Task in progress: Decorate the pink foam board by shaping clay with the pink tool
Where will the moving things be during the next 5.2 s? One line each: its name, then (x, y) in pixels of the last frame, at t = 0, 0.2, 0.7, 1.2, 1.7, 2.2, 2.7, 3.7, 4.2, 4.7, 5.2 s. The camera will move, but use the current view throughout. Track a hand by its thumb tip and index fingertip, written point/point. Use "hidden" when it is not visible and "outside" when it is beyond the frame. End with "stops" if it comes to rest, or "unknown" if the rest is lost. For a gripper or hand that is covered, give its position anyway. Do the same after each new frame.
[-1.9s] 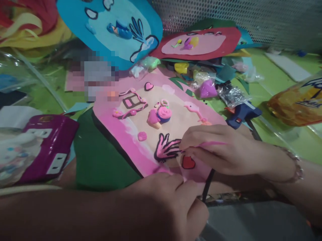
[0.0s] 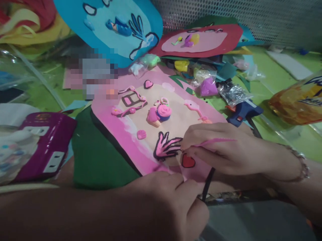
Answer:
pink plastic clay sculpting tool: (207, 143) (208, 142) (207, 139) (227, 135) (218, 170) (213, 171) (214, 156) (261, 176) hidden (252, 110) (229, 128)
left hand: (183, 205)/(181, 219) (184, 205)/(180, 220) (181, 205)/(182, 220) (184, 204)/(182, 219) (187, 208)/(181, 221) (186, 205)/(183, 219) (185, 205)/(182, 219) (196, 173)/(195, 171) (200, 177)/(208, 196) (181, 206)/(174, 219) (184, 207)/(177, 216)
right hand: (194, 148)/(183, 157) (196, 147)/(185, 159) (194, 147)/(187, 159) (199, 145)/(187, 153) (194, 150)/(186, 155) (191, 149)/(186, 154) (191, 145)/(189, 157) (197, 161)/(193, 168) (217, 145)/(206, 154) (206, 113)/(200, 119) (202, 130)/(193, 134)

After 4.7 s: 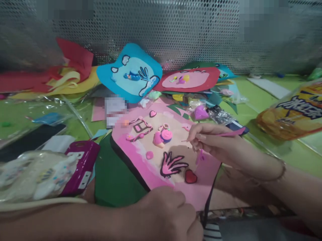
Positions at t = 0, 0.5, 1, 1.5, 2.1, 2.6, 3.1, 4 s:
pink plastic clay sculpting tool: (224, 135) (216, 148) (223, 173) (222, 177) (226, 172) (231, 170) (247, 175) (218, 152)
left hand: (187, 222)/(182, 234) (190, 226)/(185, 234) (190, 222)/(183, 233) (191, 219)/(183, 235) (190, 218)/(183, 234) (195, 182)/(196, 179) (195, 187)/(201, 189) (203, 240)/(205, 230)
right hand: (196, 138)/(192, 142) (197, 149)/(190, 153) (192, 164)/(192, 172) (194, 164)/(195, 171) (197, 162)/(195, 165) (193, 170)/(195, 176) (203, 173)/(197, 181) (184, 153)/(201, 162)

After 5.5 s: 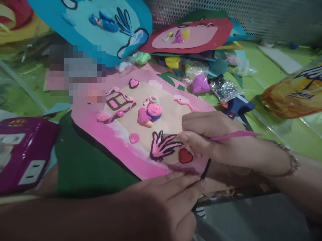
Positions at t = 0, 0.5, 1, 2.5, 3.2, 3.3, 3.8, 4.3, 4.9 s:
pink plastic clay sculpting tool: (226, 136) (224, 142) (223, 143) (216, 141) (219, 139) (215, 142) (215, 141) (217, 145) (217, 149)
left hand: (193, 208)/(205, 183) (191, 227)/(193, 219) (192, 225)/(194, 215) (191, 214)/(206, 188) (191, 222)/(191, 211) (193, 221)/(194, 207) (191, 223)/(190, 204) (193, 221)/(190, 206) (190, 220)/(193, 204)
right hand: (177, 135)/(199, 150) (175, 137)/(198, 151) (174, 138)/(195, 152) (171, 142)/(189, 158) (172, 141)/(187, 155) (171, 142)/(185, 154) (172, 141)/(187, 157) (171, 144)/(184, 159) (171, 147)/(183, 162)

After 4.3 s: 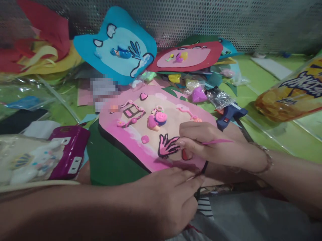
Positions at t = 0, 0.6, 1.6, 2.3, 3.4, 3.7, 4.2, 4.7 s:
pink plastic clay sculpting tool: (210, 142) (210, 145) (210, 146) (208, 145) (207, 145) (207, 146) (207, 148) (207, 143)
right hand: (176, 142)/(186, 154) (176, 144)/(186, 157) (176, 146)/(190, 158) (175, 141)/(188, 153) (175, 144)/(189, 156) (173, 145)/(190, 158) (173, 148)/(188, 159) (175, 139)/(191, 153)

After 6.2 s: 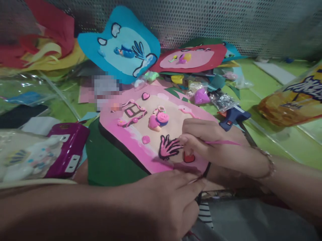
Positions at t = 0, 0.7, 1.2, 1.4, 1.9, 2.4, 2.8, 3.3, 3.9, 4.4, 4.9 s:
pink plastic clay sculpting tool: (214, 143) (206, 144) (203, 145) (200, 124) (194, 140) (198, 115) (196, 116) (189, 126) (188, 129) (186, 132) (190, 127)
left hand: (197, 211)/(195, 203) (197, 210)/(197, 199) (198, 209)/(199, 198) (198, 211)/(195, 203) (196, 208)/(192, 204) (197, 208)/(194, 202) (196, 208)/(192, 205) (194, 206)/(192, 203) (196, 206)/(197, 199) (198, 207)/(201, 197) (198, 207)/(202, 200)
right hand: (179, 136)/(191, 154) (173, 140)/(188, 155) (170, 145)/(182, 156) (178, 136)/(178, 135) (190, 127)/(180, 131) (190, 120)/(187, 129) (190, 129)/(188, 128) (185, 137)/(182, 137) (183, 138)/(178, 139) (184, 140)/(180, 142) (185, 137)/(181, 139)

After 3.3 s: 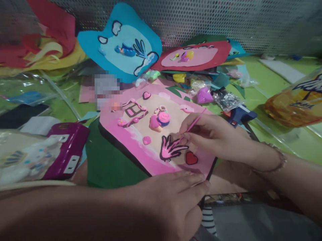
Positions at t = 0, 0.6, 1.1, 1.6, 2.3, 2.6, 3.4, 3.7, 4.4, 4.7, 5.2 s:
pink plastic clay sculpting tool: (191, 127) (190, 130) (189, 133) (192, 128) (190, 129) (191, 128) (190, 127) (189, 127) (189, 128) (188, 129) (184, 131)
left hand: (197, 211)/(195, 207) (199, 212)/(200, 203) (201, 212)/(204, 201) (201, 213)/(206, 204) (201, 214)/(201, 206) (201, 217)/(198, 208) (199, 216)/(198, 206) (200, 214)/(197, 204) (201, 214)/(197, 205) (201, 213)/(195, 205) (203, 224)/(194, 206)

